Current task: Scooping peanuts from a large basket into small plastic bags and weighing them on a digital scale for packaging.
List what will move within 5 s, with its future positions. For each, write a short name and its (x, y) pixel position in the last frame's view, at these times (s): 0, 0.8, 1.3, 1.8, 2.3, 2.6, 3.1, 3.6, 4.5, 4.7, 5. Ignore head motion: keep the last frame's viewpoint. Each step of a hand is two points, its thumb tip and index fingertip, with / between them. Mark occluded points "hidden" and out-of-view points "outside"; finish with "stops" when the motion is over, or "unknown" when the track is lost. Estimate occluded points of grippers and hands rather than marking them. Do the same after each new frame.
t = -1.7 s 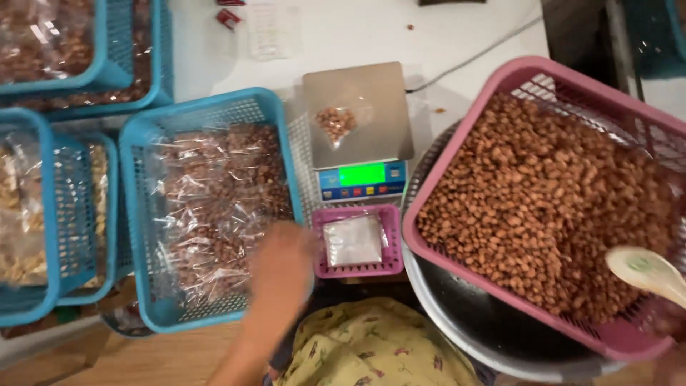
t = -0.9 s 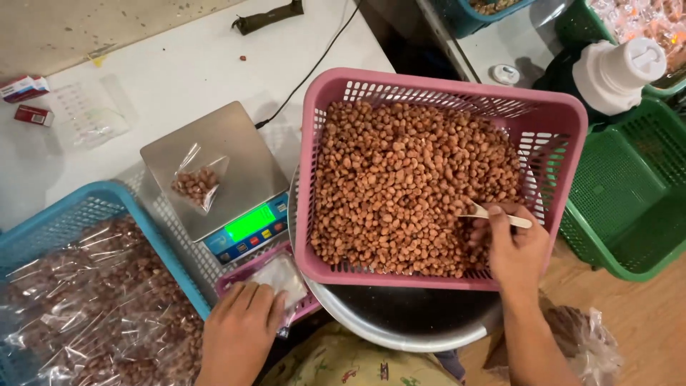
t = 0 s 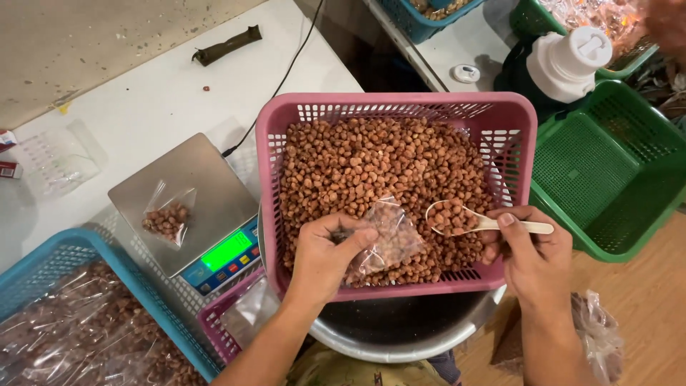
cream plastic spoon: (477, 221) (437, 208) (471, 204) (455, 218) (456, 211) (461, 217) (424, 227) (460, 202) (444, 221) stops
small clear peanut bag: (168, 217) (168, 217) (168, 217) (168, 217) (168, 217) (168, 217) (168, 217) (188, 213) (284, 237) (327, 247) (345, 254)
small clear peanut bag: (386, 238) (400, 234) (369, 240) (353, 251) (361, 255) (352, 254) (362, 264) (133, 207) (164, 224) stops
left hand: (373, 231)/(372, 235) (393, 249)/(397, 223) (384, 264)/(379, 234) (370, 275)/(363, 235) (375, 278)/(371, 246) (368, 282)/(361, 238) (366, 281)/(369, 249) (176, 205)/(197, 228) (287, 261)/(232, 204) (334, 274)/(310, 210) (358, 278)/(338, 218)
right hand: (502, 217)/(491, 216) (459, 217)/(447, 216) (496, 213)/(493, 205) (473, 216)/(468, 215) (475, 219)/(473, 213) (483, 214)/(478, 211) (463, 237)/(446, 243) (496, 207)/(492, 202) (462, 222)/(460, 220) (464, 220)/(458, 217) (461, 218)/(452, 221)

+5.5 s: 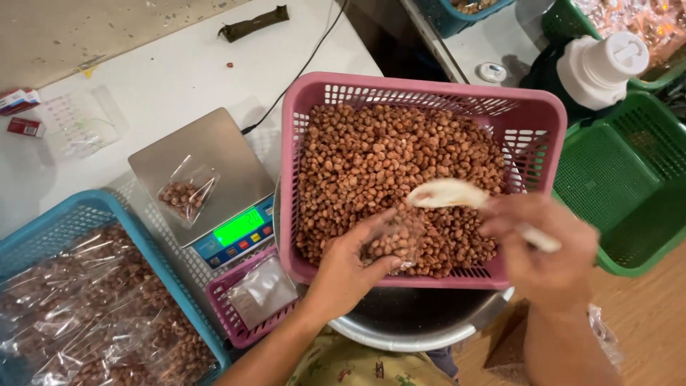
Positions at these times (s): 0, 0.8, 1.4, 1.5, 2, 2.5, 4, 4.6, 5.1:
cream plastic spoon: (472, 197) (488, 206) (435, 233) (428, 241) (476, 291) (469, 286) hidden (475, 209) (486, 225)
small clear peanut bag: (392, 241) (176, 162) (200, 189) stops
small clear peanut bag: (185, 193) (185, 193) (317, 221) (353, 230) (420, 261) (425, 276) outside (10, 295) hidden
small clear peanut bag: hidden hidden hidden hidden hidden hidden (259, 289) (259, 289) (272, 282)
left hand: (398, 262)/(394, 204) (195, 153)/(187, 171) (327, 229)/(295, 174) (363, 242)/(337, 181) (433, 268)/(419, 210) (429, 252)/(441, 243) outside (12, 301)/(20, 297) (276, 293)/(263, 291)
right hand: (503, 220)/(486, 215) (521, 211)/(514, 206) (458, 251)/(448, 230) (451, 266)/(439, 241) (456, 285)/(439, 262) (449, 283)/(438, 258) unknown

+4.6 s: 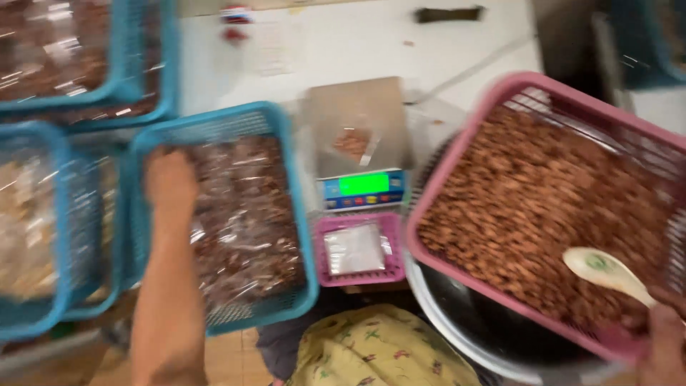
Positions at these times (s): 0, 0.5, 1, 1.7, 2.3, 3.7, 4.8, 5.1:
cream plastic spoon: (613, 274) (625, 295) (617, 268) (665, 292) (653, 264) (639, 272) (645, 268) (637, 278)
small clear peanut bag: (354, 248) (363, 249) (381, 246) (556, 252) (566, 262) (530, 263) (429, 215) (353, 112)
left hand: (181, 168)/(185, 167) (361, 260)/(350, 253) (360, 258)/(369, 256) (551, 234)/(545, 237) (576, 282)/(579, 253) (539, 282)/(545, 255) (431, 208)/(437, 228) (369, 107)/(349, 125)
right hand: (664, 307)/(652, 291) (641, 310)/(640, 300) (628, 264)/(613, 259) outside/(684, 292) (655, 305)/(677, 295) (674, 280)/(658, 274) outside/(675, 284) (683, 307)/(669, 291)

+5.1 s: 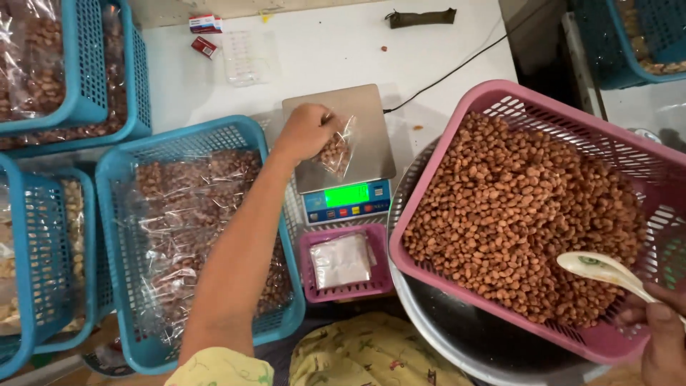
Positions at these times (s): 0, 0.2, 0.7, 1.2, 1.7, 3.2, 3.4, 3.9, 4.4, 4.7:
cream plastic spoon: (616, 274) (613, 276) (592, 264) (601, 273) (586, 280) (609, 259) (613, 266) (590, 272) (607, 275) (606, 271)
small clear peanut bag: (334, 152) (326, 121) (138, 175) (157, 173) (169, 175) stops
small clear peanut bag: (330, 123) (329, 156) stops
small clear peanut bag: hidden hidden (340, 262) (340, 262) (345, 261) (552, 266) (535, 263) (493, 256) (512, 265) (511, 269)
left hand: (347, 117)/(327, 136) (329, 113)/(327, 103) (111, 178)/(100, 163) (190, 169)/(176, 167) (333, 267)/(328, 269) (545, 273)/(545, 246) (547, 285)/(552, 260) (503, 281)/(505, 247) (526, 291)/(533, 251) (519, 292)/(534, 257)
right hand: (661, 302)/(647, 285) (653, 296)/(648, 287) (631, 284)/(631, 274) (639, 294)/(630, 281) (607, 292)/(607, 286) (628, 276)/(614, 268) (628, 305)/(633, 300) (614, 278)/(601, 278) (631, 284)/(625, 279) (635, 281)/(624, 276)

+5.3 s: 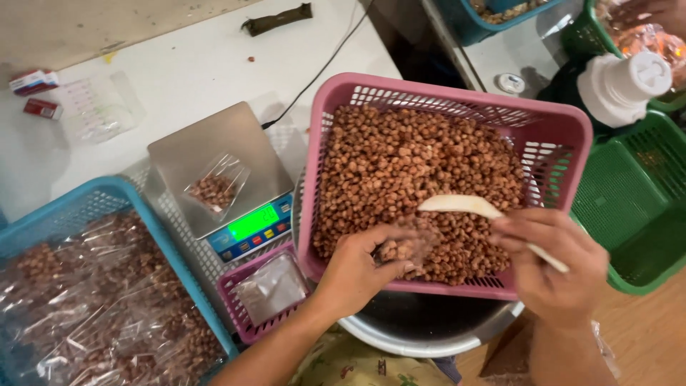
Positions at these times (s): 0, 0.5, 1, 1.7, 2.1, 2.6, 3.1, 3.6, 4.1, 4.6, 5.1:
cream plastic spoon: (482, 209) (497, 206) (503, 220) (470, 247) (474, 247) (470, 248) (471, 251) (476, 249) (506, 229) (495, 231) (472, 243)
small clear peanut bag: (217, 187) (217, 187) (217, 187) (423, 249) (435, 262) (438, 274) (439, 281) (442, 286) (352, 261) (204, 145) (217, 188)
small clear peanut bag: (403, 250) (324, 265) (198, 149) (218, 185) (218, 185) (218, 185) (218, 185) (218, 185) (218, 185) (218, 185) (401, 247)
left hand: (406, 267)/(414, 239) (316, 243)/(329, 259) (209, 157)/(193, 130) (440, 260)/(443, 219) (454, 256)/(458, 228) (442, 261)/(465, 250) (452, 253)/(465, 254) (457, 245)/(461, 262) (367, 246)/(369, 253) (221, 151)/(203, 129) (414, 266)/(399, 197)
right hand: (511, 233)/(501, 232) (528, 222)/(525, 213) (533, 227)/(528, 220) (480, 280)/(455, 259) (484, 278)/(462, 255) (478, 282)/(455, 258) (480, 282)/(459, 260) (483, 275)/(467, 248) (527, 261)/(525, 235) (518, 241)/(515, 233) (487, 274)/(466, 252)

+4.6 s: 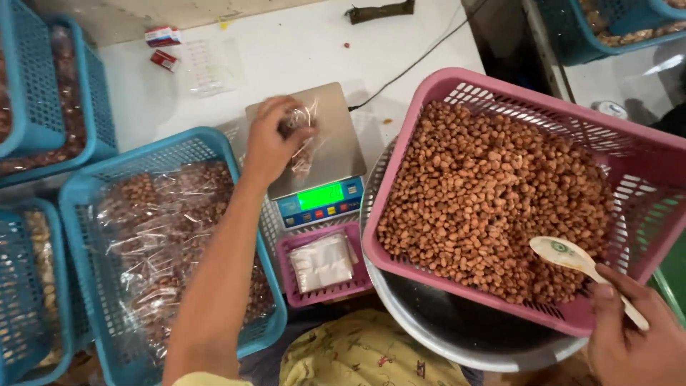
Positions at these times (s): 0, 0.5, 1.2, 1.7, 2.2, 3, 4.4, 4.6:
cream plastic spoon: (579, 263) (554, 269) (553, 277) (549, 277) (548, 272) (565, 259) (574, 238) (587, 243)
small clear peanut bag: (299, 120) (301, 162) (301, 162) (301, 162) (301, 162) (301, 162) (144, 195) (142, 191)
small clear peanut bag: (301, 157) (473, 256) (499, 276) (497, 277) (498, 279) (490, 289) (313, 154) (313, 154)
left hand: (314, 128)/(303, 106) (491, 276)/(485, 206) (525, 281)/(535, 246) (517, 282)/(531, 254) (520, 277)/(533, 267) (516, 263)/(523, 279) (148, 186)/(133, 184) (165, 180)/(132, 174)
right hand: (606, 279)/(603, 270) (563, 304)/(546, 277) (555, 310)/(537, 285) (554, 310)/(532, 283) (556, 305)/(534, 279) (568, 295)/(570, 260) (612, 257)/(610, 243) (611, 268)/(618, 251)

